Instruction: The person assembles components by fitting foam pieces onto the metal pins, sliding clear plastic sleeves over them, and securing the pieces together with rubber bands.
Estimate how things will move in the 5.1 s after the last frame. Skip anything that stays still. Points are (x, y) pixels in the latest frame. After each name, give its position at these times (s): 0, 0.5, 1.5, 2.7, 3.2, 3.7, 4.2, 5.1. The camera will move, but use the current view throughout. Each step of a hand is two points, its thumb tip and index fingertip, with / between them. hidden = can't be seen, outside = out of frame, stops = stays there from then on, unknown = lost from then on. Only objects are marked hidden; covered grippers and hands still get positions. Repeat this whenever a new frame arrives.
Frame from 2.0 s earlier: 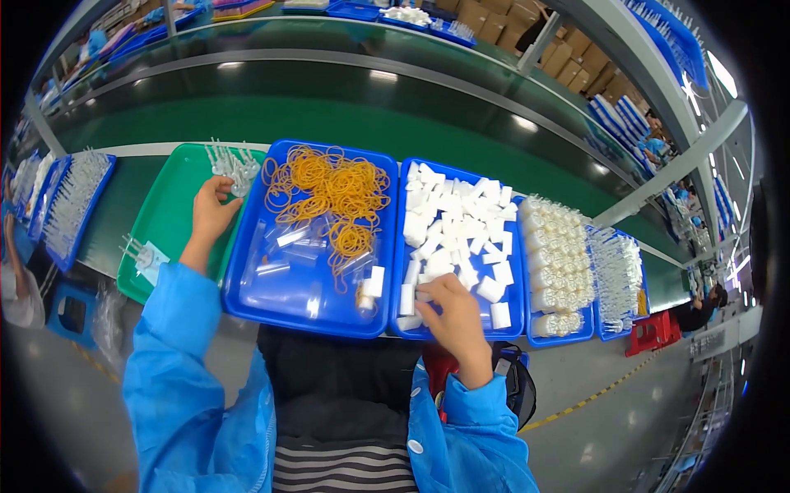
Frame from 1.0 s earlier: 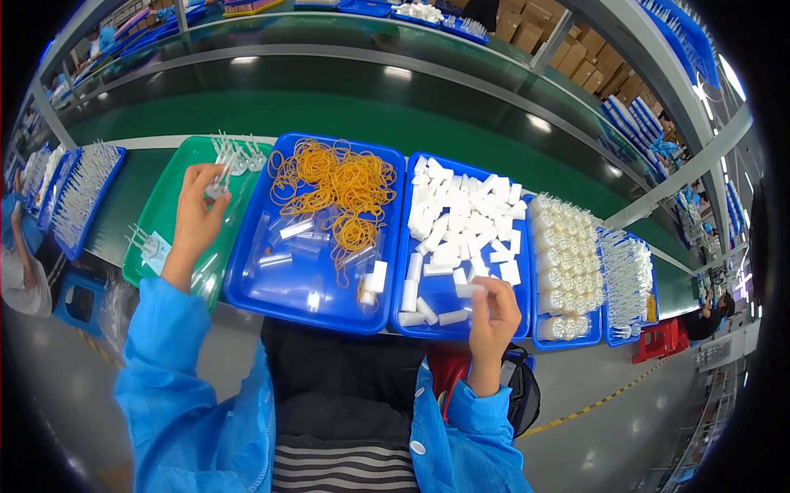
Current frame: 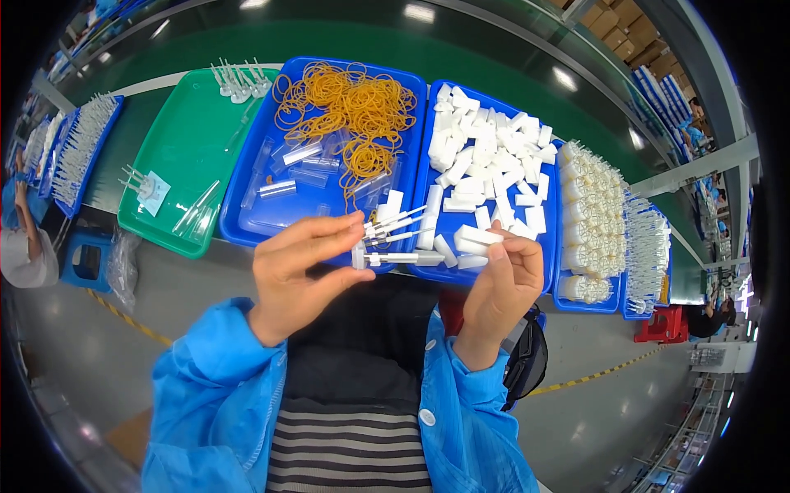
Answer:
white round base with metal pins: (374, 250) (388, 253) (381, 249) (380, 258) (364, 250) (357, 243) (366, 253) (348, 244)
white foam piece: (479, 238) (413, 254) (402, 251) hidden hidden hidden hidden hidden
white foam piece: (483, 218) (483, 218) (485, 222) (400, 256) (380, 251) hidden hidden hidden
white foam piece: hidden hidden hidden hidden hidden (458, 222) (405, 245) (367, 240)
white foam piece: hidden hidden hidden hidden hidden (457, 198) (457, 198) (461, 223)
left hand: (362, 271)/(359, 230) (380, 278)/(385, 260) (372, 266)/(376, 232) (377, 280)/(375, 245) (354, 264)/(356, 230) (352, 267)/(348, 221) (360, 275)/(356, 233) (338, 260)/(334, 224)
right hand: (495, 245)/(504, 243) (434, 257)/(444, 244) (483, 238)/(495, 225) (423, 260)/(431, 246) (476, 231)/(486, 214) (462, 224)/(468, 207) (416, 246)/(415, 225) (478, 229)/(475, 213)

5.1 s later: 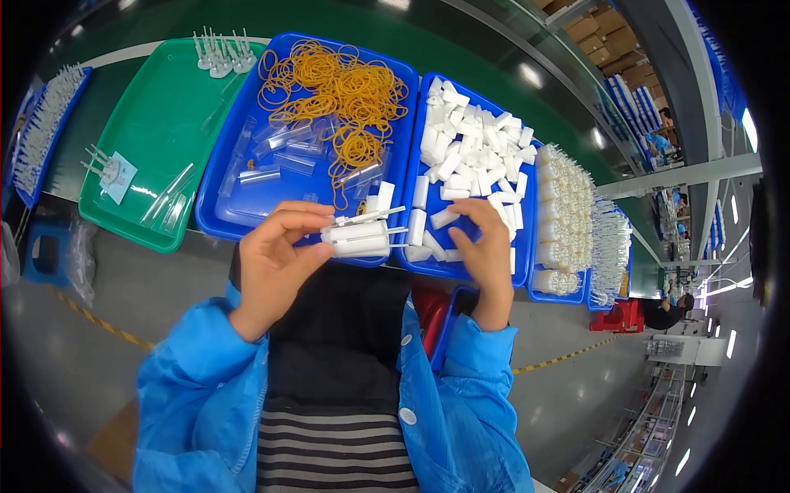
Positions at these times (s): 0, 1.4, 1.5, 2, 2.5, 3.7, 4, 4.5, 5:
white round base with metal pins: (343, 238) (359, 250) (358, 250) (348, 236) (348, 245) (346, 248) (357, 254) (341, 262) (325, 252)
white foam piece: (444, 217) (380, 248) (377, 251) (368, 249) hidden hidden hidden hidden hidden
white foam piece: hidden hidden hidden (457, 202) (441, 223) (368, 244) hidden hidden hidden
left hand: (331, 254)/(329, 216) (351, 270)/(348, 230) (350, 270)/(349, 231) (340, 256)/(336, 219) (344, 264)/(341, 223) (344, 269)/(341, 231) (345, 266)/(352, 224) (322, 246)/(340, 227) (299, 227)/(319, 217)
right hand: (462, 223)/(461, 208) (396, 260)/(402, 240) (401, 259)/(408, 244) (463, 210)/(464, 191) (456, 221)/(461, 213) (385, 257)/(396, 224) (342, 281)/(410, 177) (300, 255)/(315, 239) (291, 238)/(312, 241)

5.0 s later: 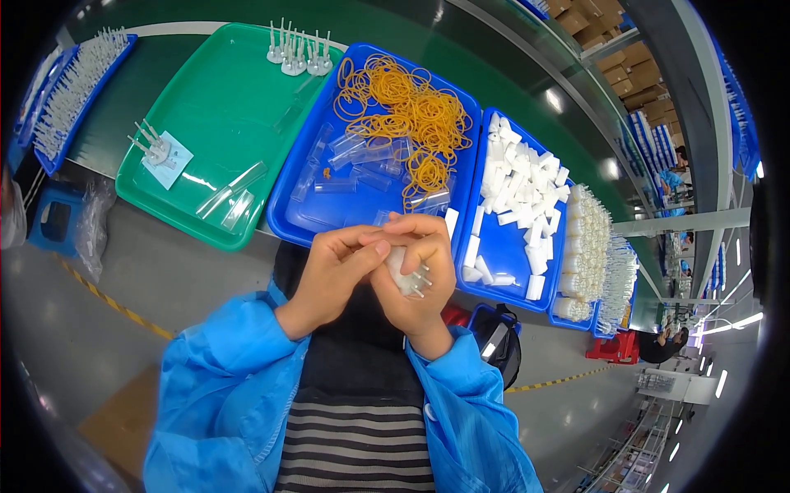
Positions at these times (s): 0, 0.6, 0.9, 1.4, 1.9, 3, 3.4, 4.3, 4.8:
white round base with metal pins: (405, 269) (407, 282) (376, 257) (340, 237) (366, 241) (373, 244) (374, 244) (393, 239) (386, 235)
clear plastic sleeve: hidden hidden hidden hidden (422, 249) (439, 257) (439, 253) (440, 228) (419, 212)
left hand: (382, 243)/(397, 235) (357, 240)/(398, 244) (363, 269)/(375, 226) (340, 263)/(335, 219) (373, 266)/(378, 238) (381, 265)/(382, 235) (381, 264)/(385, 236) (387, 261)/(397, 226) (382, 255)/(376, 210)
right hand: (373, 252)/(399, 259) (362, 261)/(371, 246) (473, 275)/(394, 217) (389, 207)/(398, 185) (444, 265)/(436, 234) (446, 261)/(467, 238) (439, 259)/(462, 239) (400, 253)/(477, 201) (368, 256)/(421, 207)

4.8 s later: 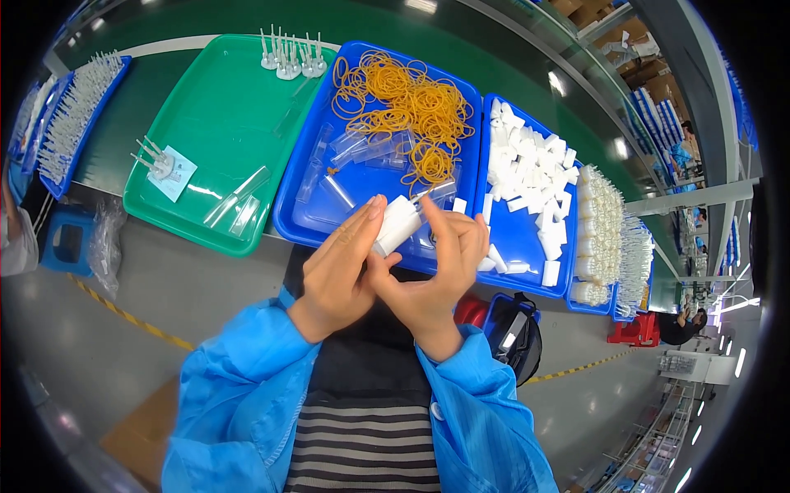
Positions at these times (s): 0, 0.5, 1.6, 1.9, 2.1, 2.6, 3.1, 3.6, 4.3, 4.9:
white round base with metal pins: (394, 229) (322, 191) (357, 227) (361, 227) (368, 228) (365, 228) (370, 233) (380, 225) (311, 199) (317, 217)
clear plastic sleeve: hidden (387, 230) (416, 234) (423, 236) (431, 239) (430, 240) (422, 241) (422, 212) hidden hidden
left hand: (392, 249)/(380, 204) (326, 213)/(310, 171) (368, 245)/(368, 216) (373, 248)/(374, 219) (379, 252)/(379, 223) (382, 251)/(379, 223) (380, 253)/(382, 231) (383, 249)/(387, 217) (320, 222)/(295, 184) (330, 237)/(313, 215)
right hand: (378, 251)/(426, 198) (418, 225)/(408, 206) (433, 244)/(424, 217) (456, 233)/(443, 208) (464, 233)/(446, 209) (452, 241)/(451, 222) (444, 242)/(445, 222) (389, 239)/(446, 190) (372, 228)/(394, 176) (394, 210)/(392, 186)

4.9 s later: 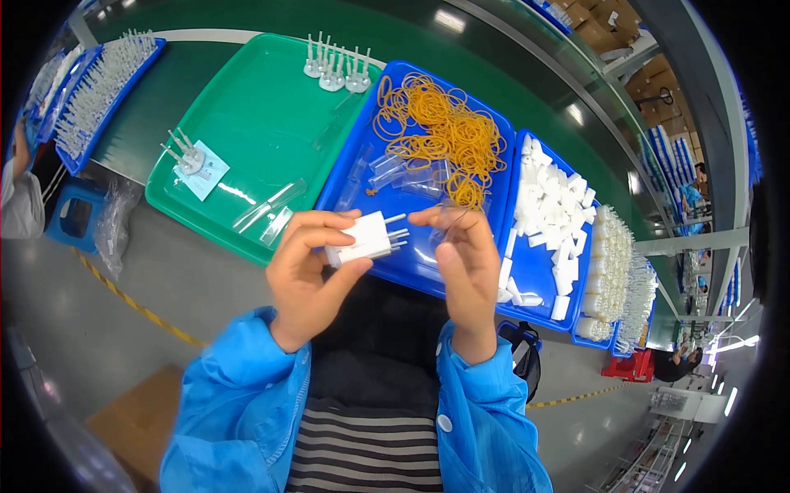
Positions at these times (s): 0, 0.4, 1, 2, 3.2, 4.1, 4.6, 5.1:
white round base with metal pins: (358, 240) (378, 245) (384, 249) (394, 256) (271, 202) (371, 254) (380, 260) (383, 253)
clear plastic sleeve: (446, 232) (452, 260) (462, 259) (442, 258) hidden hidden hidden hidden
clear plastic sleeve: hidden hidden hidden hidden hidden (438, 269) (454, 266) (448, 267)
left hand: (368, 260)/(356, 239) (387, 264)/(393, 248) (396, 270)/(398, 246) (406, 275)/(410, 257) (261, 212)/(255, 182) (385, 271)/(384, 245) (396, 282)/(396, 252) (398, 274)/(400, 243)
right hand: (434, 243)/(433, 218) (453, 273)/(448, 241) (492, 254)/(488, 234) (461, 255)/(457, 240) (377, 220)/(365, 190) (423, 280)/(430, 256) (447, 270)/(455, 247) (446, 276)/(458, 252)

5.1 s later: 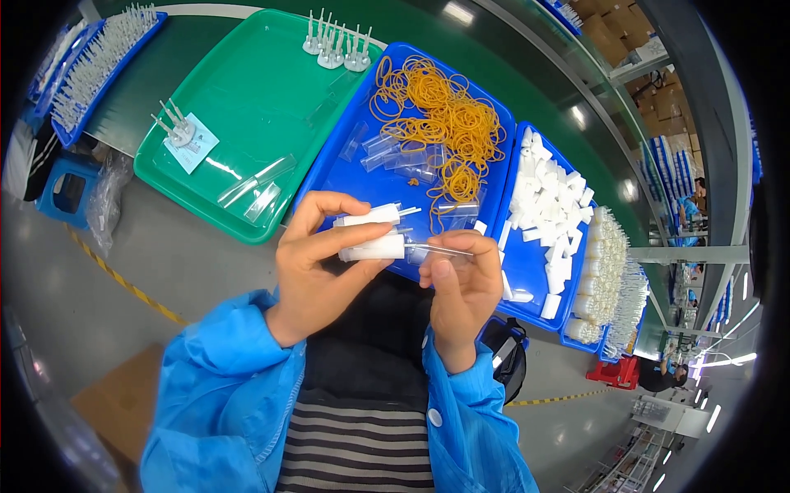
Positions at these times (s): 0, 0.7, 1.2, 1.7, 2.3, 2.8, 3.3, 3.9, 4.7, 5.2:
white round base with metal pins: (369, 234) (374, 239) (396, 228) (405, 236) (336, 185) (337, 206) (384, 229) (412, 249) (435, 266) (439, 277)
clear plastic sleeve: (437, 253) (435, 255) (450, 219) (451, 218) hidden hidden hidden hidden hidden hidden
clear plastic sleeve: hidden hidden hidden hidden hidden (426, 182) (442, 252) (473, 289) (500, 288) (491, 287)
left hand: (384, 257)/(388, 224) (384, 258)/(395, 237) (393, 253)/(400, 219) (399, 256)/(395, 214) (338, 212)/(323, 164) (339, 224)/(327, 195) (389, 250)/(385, 224) (412, 268)/(415, 240) (443, 281)/(452, 263) (446, 288)/(456, 266)
right hand: (434, 262)/(449, 239) (429, 260)/(442, 240) (439, 229)/(480, 201) (380, 253)/(465, 203) (416, 186)/(433, 153) (418, 191)/(436, 176) (424, 269)/(446, 243) (452, 297)/(479, 279) (502, 292)/(518, 275) (482, 294)/(498, 270)

